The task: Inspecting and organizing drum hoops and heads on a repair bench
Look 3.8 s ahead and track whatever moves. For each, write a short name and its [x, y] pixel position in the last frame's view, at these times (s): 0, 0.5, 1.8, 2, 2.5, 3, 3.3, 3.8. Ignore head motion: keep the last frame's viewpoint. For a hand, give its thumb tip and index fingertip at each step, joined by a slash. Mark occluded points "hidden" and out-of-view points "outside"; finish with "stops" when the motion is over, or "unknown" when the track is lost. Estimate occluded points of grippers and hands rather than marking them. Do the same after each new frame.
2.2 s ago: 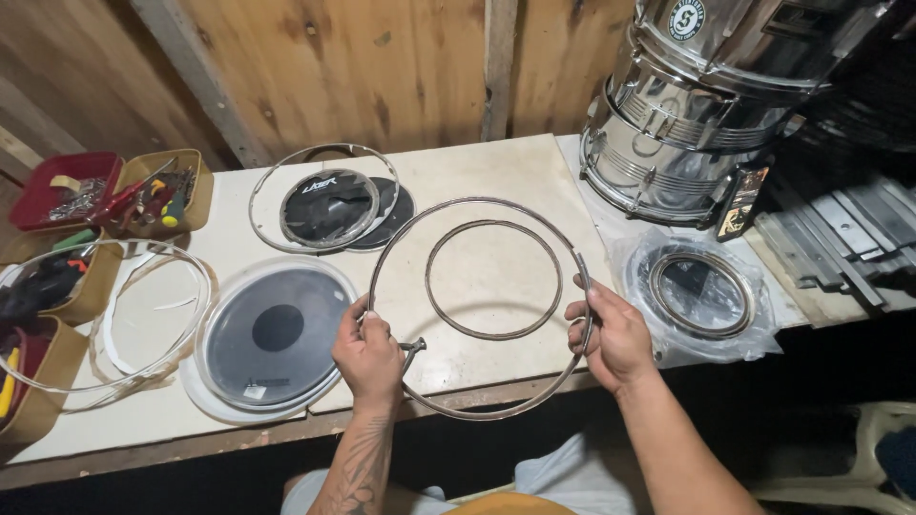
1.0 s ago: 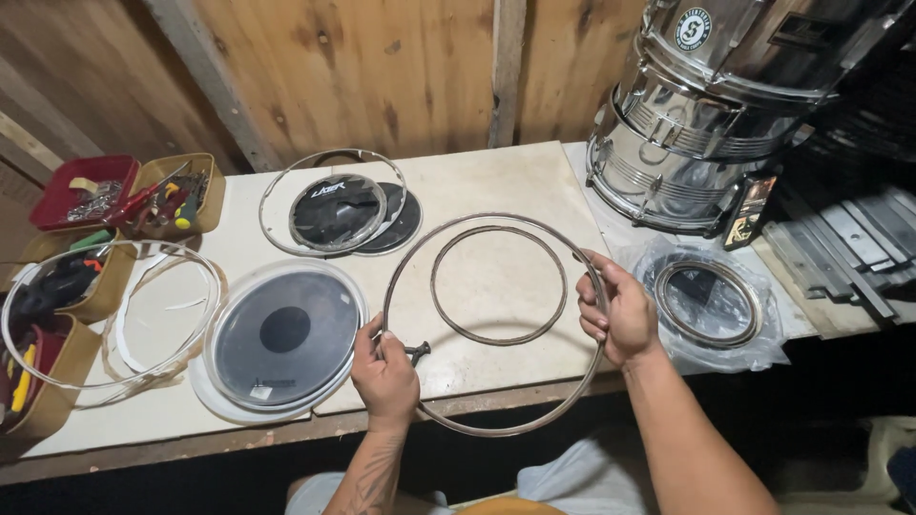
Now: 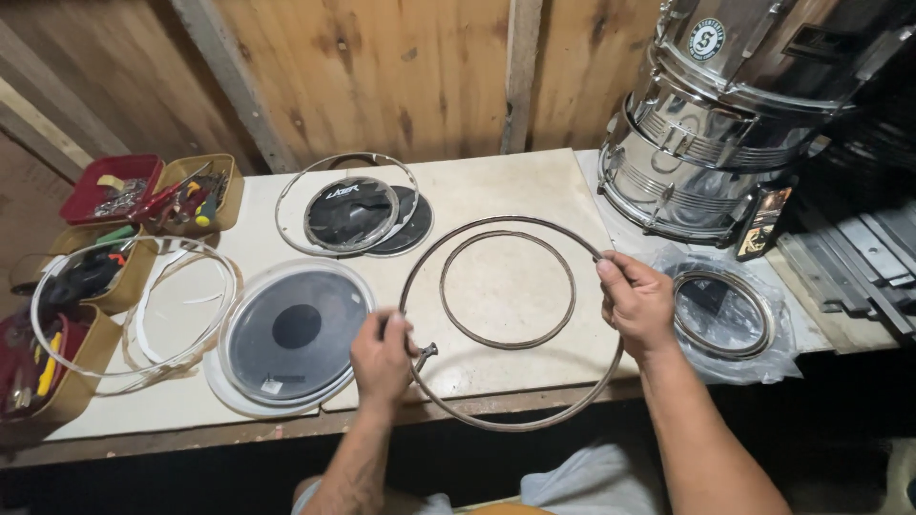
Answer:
larger metal drum hoop: [511, 323] [506, 345] [500, 349] [500, 349] [521, 305] [519, 289] stops
left hand: [398, 313]/[410, 323] [424, 271]/[422, 275] [424, 274]/[419, 280] [426, 270]/[421, 276] [438, 297]/[430, 288] [451, 324]/[442, 319] [444, 324]/[438, 316] [451, 317]/[436, 316]
right hand: [604, 263]/[597, 255] [594, 275]/[590, 269] [613, 288]/[588, 295] [610, 290]/[588, 298] [616, 268]/[612, 280] [598, 273]/[596, 280] [586, 277]/[584, 288] [608, 282]/[598, 297]

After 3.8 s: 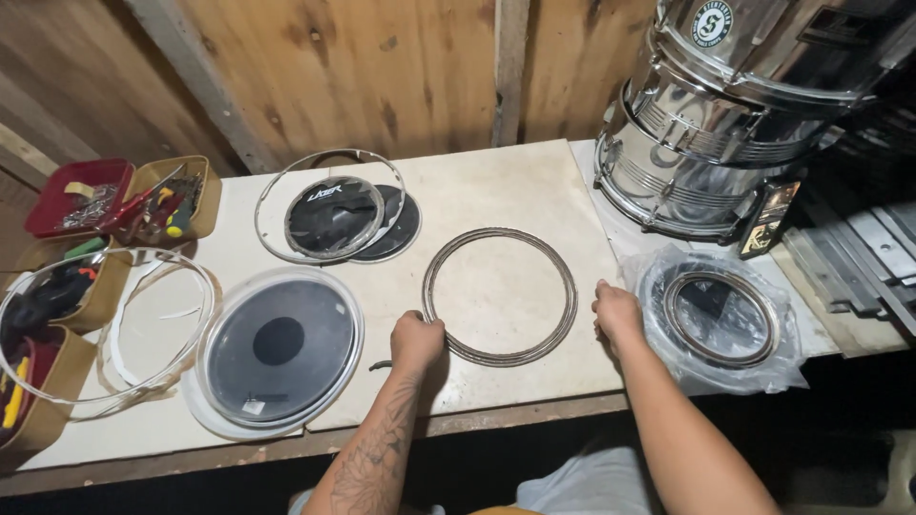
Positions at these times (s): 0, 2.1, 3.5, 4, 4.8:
larger metal drum hoop: [499, 296] [527, 193] stops
smaller metal drum hoop: [499, 295] [526, 193] stops
clear drumhead with black center dot: [279, 342] [279, 342] [269, 336] [224, 282] [238, 290]
left hand: [437, 324]/[422, 321] [291, 506]/[273, 485] [284, 393]/[290, 367] [174, 355]/[170, 348] [211, 380]/[213, 364]
right hand: [601, 282]/[590, 297] [524, 246]/[535, 237] [537, 342]/[539, 328] [532, 355]/[532, 342] [490, 380]/[491, 361]

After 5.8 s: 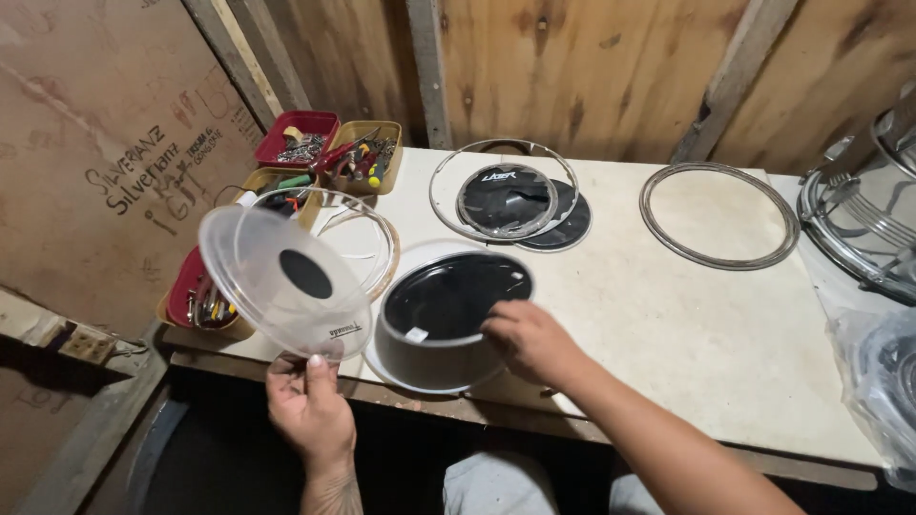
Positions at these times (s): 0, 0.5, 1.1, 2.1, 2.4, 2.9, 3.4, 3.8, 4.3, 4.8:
clear drumhead with black center dot: [291, 279] [393, 272] [440, 308] stops
large black Lazer drumhead: [457, 296] [620, 240] [681, 336] [681, 366] [688, 351] [701, 338] [692, 339] [734, 354] [702, 341] [683, 342]
left hand: [315, 358]/[306, 353] [436, 362]/[438, 350] [508, 368]/[505, 353] [565, 361]/[561, 344] [575, 364]/[558, 319] [576, 376]/[556, 322] [567, 372]/[549, 323] [599, 409]/[591, 376] [573, 415]/[570, 401] [590, 414]/[587, 392]
right hand: [489, 333]/[483, 332] [666, 315]/[670, 311] [698, 418]/[697, 407] [790, 394]/[764, 375] [810, 392]/[771, 360] [838, 398]/[770, 359] [829, 393]/[761, 356] [815, 394]/[788, 371] [685, 402]/[668, 374] [659, 409]/[652, 379]

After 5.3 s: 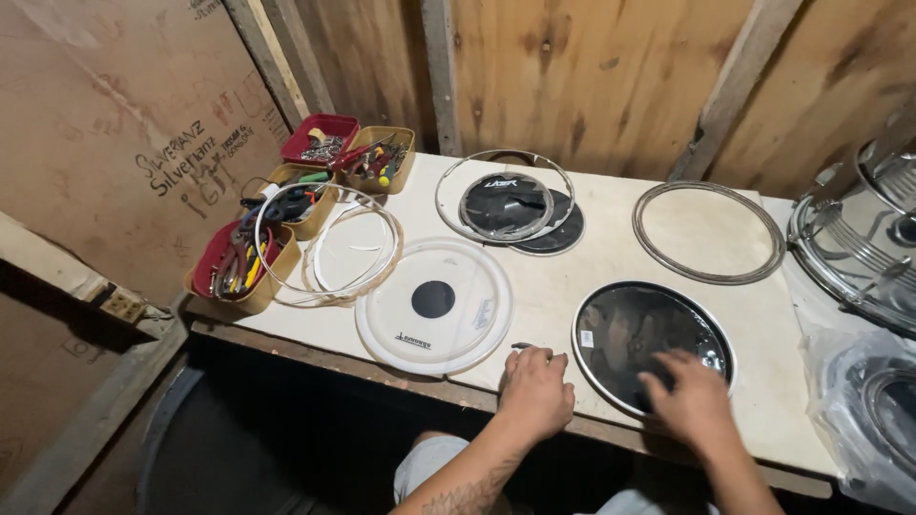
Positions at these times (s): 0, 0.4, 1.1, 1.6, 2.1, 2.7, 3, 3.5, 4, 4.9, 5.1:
left hand: [569, 387]/[564, 359] [538, 400]/[532, 373] [403, 287]/[392, 269] [317, 198]/[307, 191] [327, 194]/[313, 187] [334, 188]/[317, 182] [331, 191]/[342, 179] unknown
right hand: [643, 377]/[655, 354] [728, 366]/[742, 360] [744, 384]/[756, 377] [739, 394]/[752, 385] [740, 412]/[752, 400] [732, 408]/[743, 397] [722, 398]/[735, 388] [727, 396]/[738, 387] [725, 395]/[738, 385] [719, 386]/[731, 377] [719, 387]/[731, 377]

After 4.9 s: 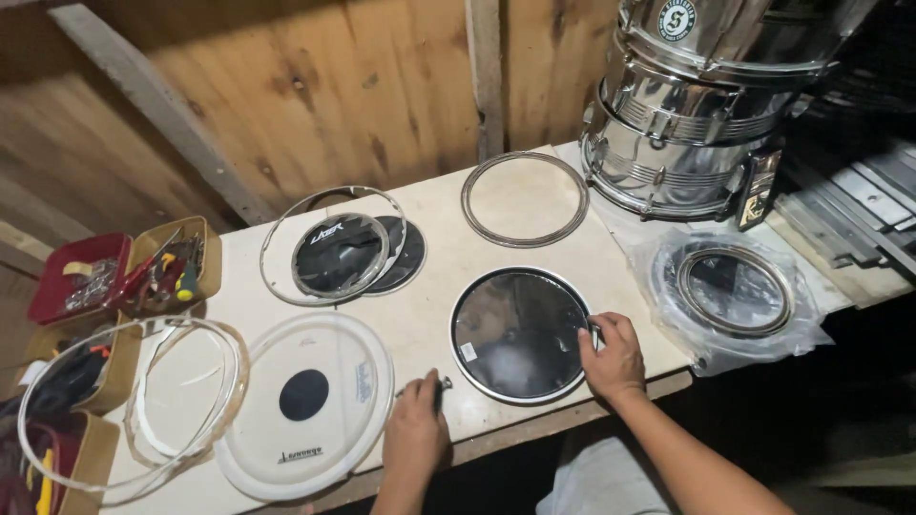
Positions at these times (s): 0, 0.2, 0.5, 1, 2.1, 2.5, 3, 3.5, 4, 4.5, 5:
large black Lazer drumhead: [521, 335] [521, 335] [521, 335] [524, 333] [521, 333] [507, 326] [493, 324] [496, 325] [532, 338] [545, 334] [464, 302]
green-handled utility knife: hidden hidden [448, 379] [449, 378] [450, 365] [404, 366] [383, 372] [381, 375] [437, 391] [471, 410] [420, 416]
left hand: [437, 413]/[434, 372] [420, 409]/[415, 364] [457, 385]/[442, 355] [461, 394]/[463, 382] [470, 377]/[460, 373] [432, 371]/[419, 357] [415, 374]/[399, 359] [415, 376]/[402, 363] [464, 394]/[440, 357] [485, 419]/[482, 394] [441, 392]/[439, 408]
right hand: [584, 332]/[589, 319] [584, 334]/[590, 320] [585, 334]/[589, 319] [588, 333]/[591, 318] [587, 319]/[594, 314] [583, 335]/[586, 318] [582, 333]/[582, 313] [588, 331]/[588, 309] [608, 330]/[610, 297] [660, 292]/[611, 277] [548, 313]/[522, 313]

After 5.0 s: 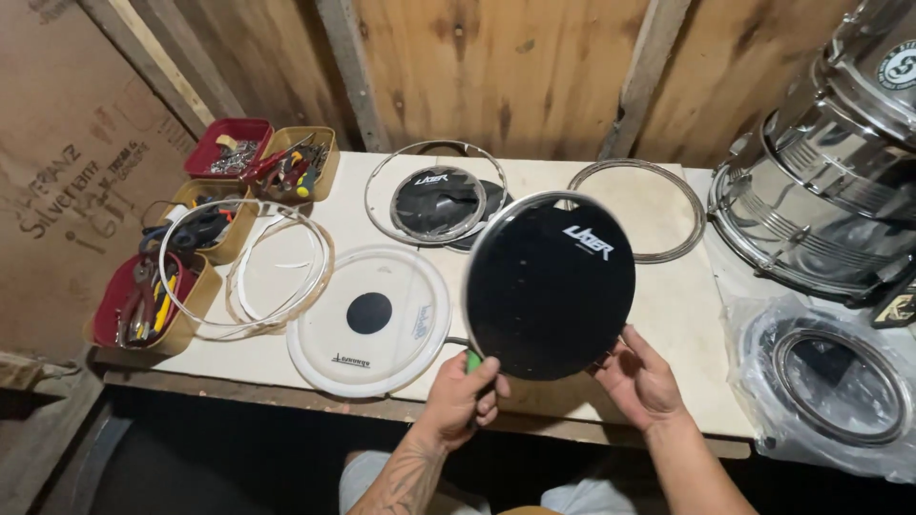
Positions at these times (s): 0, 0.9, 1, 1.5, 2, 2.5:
large black Lazer drumhead: [550, 286] [570, 290] [568, 291] [583, 308] [631, 337] [631, 338]
green-handled utility knife: [472, 372] [471, 371] [470, 371] [478, 369] [486, 346] [398, 315]
left hand: [497, 359]/[489, 372] [489, 355]/[480, 364] [489, 355]/[480, 364] [500, 363]/[492, 371] [486, 356]/[484, 339] [403, 337]/[395, 316]
right hand: [625, 328]/[598, 318] [637, 365]/[628, 320] [636, 366]/[624, 318] [665, 350]/[663, 332] [691, 344]/[688, 336] [682, 342]/[681, 340]

